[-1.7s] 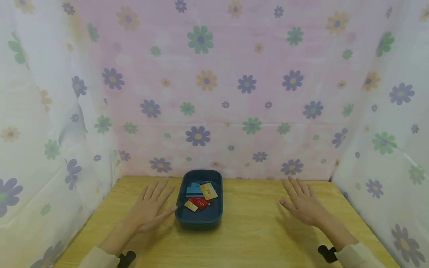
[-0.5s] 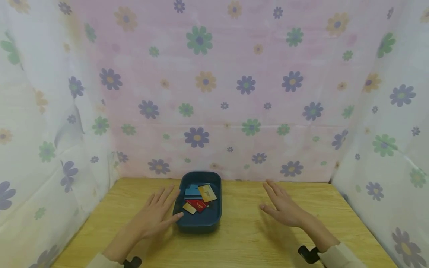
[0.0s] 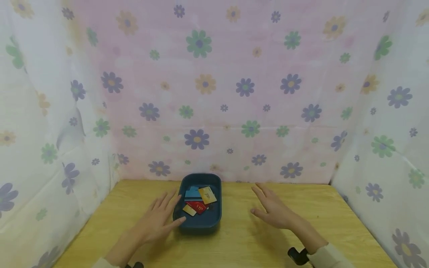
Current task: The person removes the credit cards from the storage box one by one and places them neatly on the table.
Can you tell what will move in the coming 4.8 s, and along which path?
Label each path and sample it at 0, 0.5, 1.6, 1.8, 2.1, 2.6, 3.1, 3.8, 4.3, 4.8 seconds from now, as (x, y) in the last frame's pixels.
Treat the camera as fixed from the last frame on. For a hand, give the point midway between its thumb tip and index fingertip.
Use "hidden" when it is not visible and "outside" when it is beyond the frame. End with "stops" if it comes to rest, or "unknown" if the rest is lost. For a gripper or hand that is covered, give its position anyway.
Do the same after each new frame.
pale yellow and gold card: (207, 195) (207, 195) (207, 195) (207, 195) (207, 195) (207, 195) (204, 192) (199, 196) (198, 198) (196, 200)
right hand: (247, 197) (237, 197) (213, 197) (209, 197) (204, 196) (197, 194) (198, 197) (197, 202) stops

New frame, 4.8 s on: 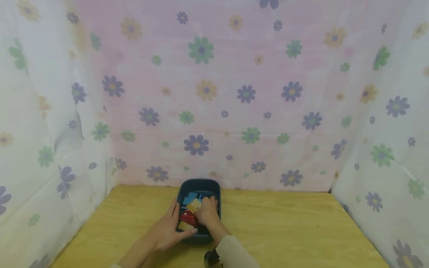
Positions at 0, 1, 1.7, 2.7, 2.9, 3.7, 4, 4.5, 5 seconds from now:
pale yellow and gold card: (195, 206) (193, 208) (192, 205) (195, 202) (196, 199) (206, 201) (210, 201) (217, 199) (224, 198)
right hand: (194, 211) (194, 206) (193, 204) (196, 198) (198, 196) (207, 197) (211, 196) (218, 195) (223, 194)

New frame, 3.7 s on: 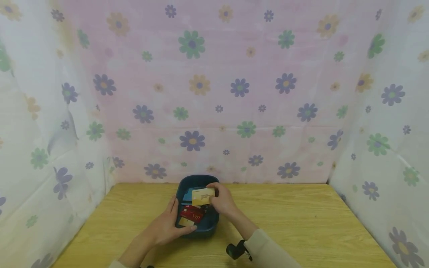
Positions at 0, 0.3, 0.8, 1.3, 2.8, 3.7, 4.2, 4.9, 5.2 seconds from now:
pale yellow and gold card: (203, 197) (207, 196) (213, 195) (219, 194) (233, 192) (230, 194) stops
right hand: (204, 193) (208, 192) (215, 191) (220, 190) (235, 188) (231, 193) (229, 193) stops

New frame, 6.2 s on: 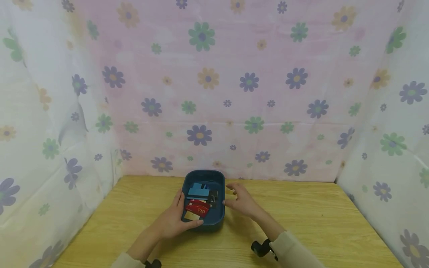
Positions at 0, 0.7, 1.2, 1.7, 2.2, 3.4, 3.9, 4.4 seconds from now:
red VIP card: (198, 208) (198, 208) (198, 208) (195, 207) (194, 207) (193, 205) (193, 202) (194, 198)
right hand: (220, 194) (208, 197) (196, 202) (195, 209) (196, 213) (191, 202) (190, 198) (192, 194)

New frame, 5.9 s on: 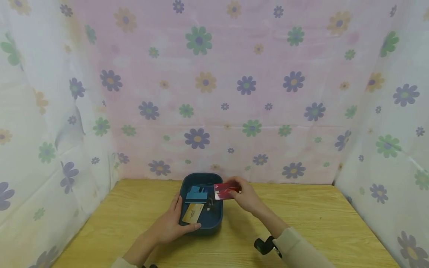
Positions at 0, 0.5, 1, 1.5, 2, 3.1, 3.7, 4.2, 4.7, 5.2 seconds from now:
red VIP card: (226, 191) (236, 189) (244, 188) (250, 187) (255, 188) (256, 192) stops
right hand: (223, 187) (233, 186) (241, 185) (247, 184) (253, 186) (256, 191) stops

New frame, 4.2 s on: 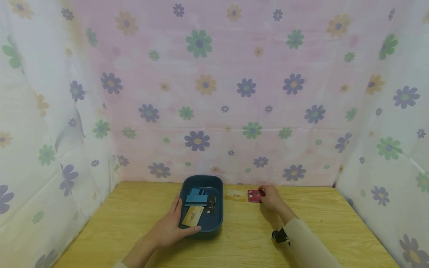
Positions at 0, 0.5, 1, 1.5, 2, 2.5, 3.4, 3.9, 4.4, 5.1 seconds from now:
right hand: (255, 194) (256, 194) (256, 196) (258, 192) (255, 196) (239, 199) (215, 203) (204, 203) (195, 201) (196, 199)

